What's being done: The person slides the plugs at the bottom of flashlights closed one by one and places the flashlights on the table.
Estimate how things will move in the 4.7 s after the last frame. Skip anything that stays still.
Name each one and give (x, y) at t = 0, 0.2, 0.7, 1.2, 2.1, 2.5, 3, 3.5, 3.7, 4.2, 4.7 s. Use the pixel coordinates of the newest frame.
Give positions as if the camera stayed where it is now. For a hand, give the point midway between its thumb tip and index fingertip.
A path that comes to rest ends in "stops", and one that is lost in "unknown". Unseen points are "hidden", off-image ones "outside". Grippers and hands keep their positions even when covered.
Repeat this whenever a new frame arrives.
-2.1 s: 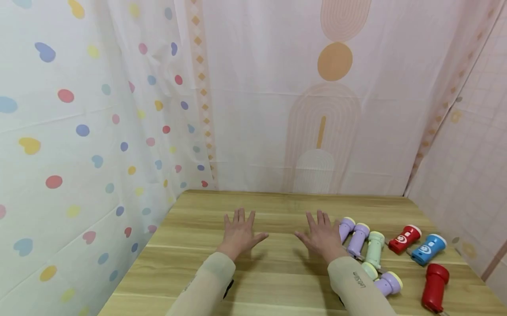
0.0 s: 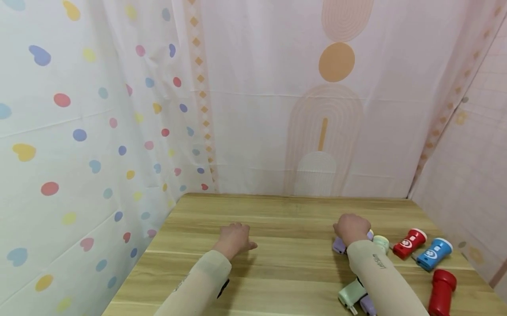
purple flashlight with yellow rim: (345, 238) (345, 238) (343, 237) (341, 234) (323, 228) (316, 225) (308, 225) (299, 226) (295, 226) (284, 225) (281, 225)
left hand: (240, 239) (239, 239) (239, 238) (239, 238) (241, 237) (244, 235) (249, 235) (256, 233) (259, 231) stops
right hand: (327, 228) (326, 229) (323, 232) (325, 233) (310, 229) (304, 229) (294, 227) (286, 225) (283, 225) (270, 226) (266, 225)

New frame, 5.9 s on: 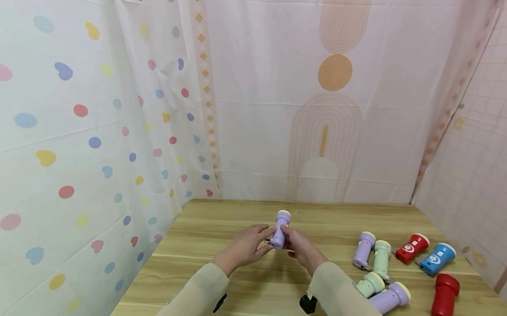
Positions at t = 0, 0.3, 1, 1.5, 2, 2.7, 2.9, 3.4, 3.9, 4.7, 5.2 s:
purple flashlight with yellow rim: (280, 230) (280, 231) (281, 231) (280, 230) (279, 230) (277, 231) (273, 232) (267, 234) (260, 241) (233, 256) (232, 260)
left hand: (263, 237) (263, 238) (263, 237) (263, 237) (263, 237) (261, 238) (259, 239) (249, 242) (220, 243) (189, 248) (190, 250)
right hand: (266, 229) (266, 230) (266, 231) (265, 230) (264, 230) (261, 230) (259, 231) (253, 233) (247, 241) (223, 254) (224, 258)

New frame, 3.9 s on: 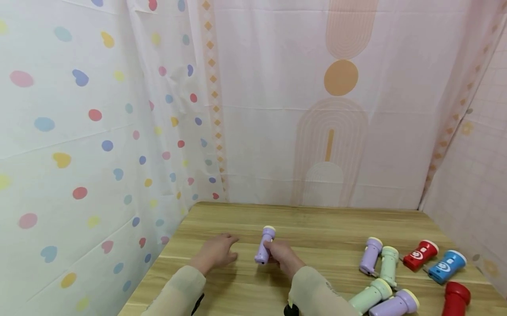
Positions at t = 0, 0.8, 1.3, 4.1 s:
purple flashlight with yellow rim: (265, 245) (239, 259) (238, 263) (237, 264)
left hand: (226, 245) (196, 251) (196, 252) unknown
right hand: (252, 244) (229, 257) (230, 260) unknown

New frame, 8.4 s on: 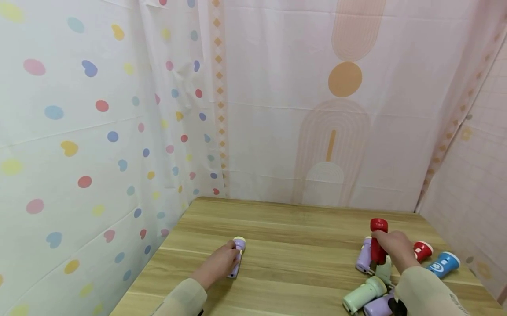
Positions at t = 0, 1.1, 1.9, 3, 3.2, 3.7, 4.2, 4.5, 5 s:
plain red flashlight: hidden (338, 237) (319, 239) (300, 239) (299, 239) stops

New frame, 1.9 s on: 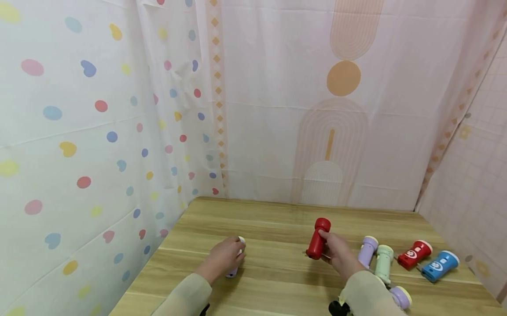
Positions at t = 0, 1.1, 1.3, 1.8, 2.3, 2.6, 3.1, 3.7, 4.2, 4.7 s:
plain red flashlight: (318, 239) (299, 239) (298, 239) (296, 239) (295, 238) (294, 240) stops
left hand: (233, 251) (274, 246) (276, 246) stops
right hand: (307, 232) (288, 234) (287, 233) (284, 233) (280, 233) stops

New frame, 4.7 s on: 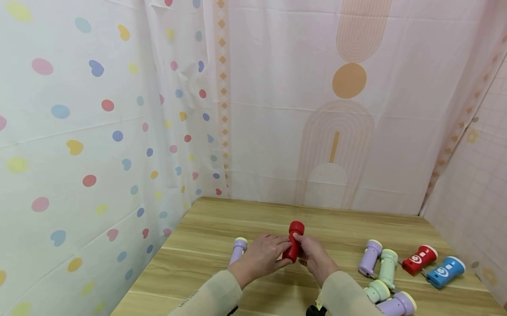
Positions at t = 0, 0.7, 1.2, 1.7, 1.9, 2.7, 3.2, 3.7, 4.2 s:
plain red flashlight: (294, 242) (289, 247) (287, 249) (282, 253) (277, 255) (260, 259) (255, 260) stops
left hand: (280, 252) (267, 250) (245, 242) (232, 248) (232, 249) (231, 251) (232, 251) (237, 252) (242, 258)
right hand: (281, 235) (276, 240) (276, 243) (271, 246) (266, 249) (251, 253) (246, 254) (252, 253) (269, 242)

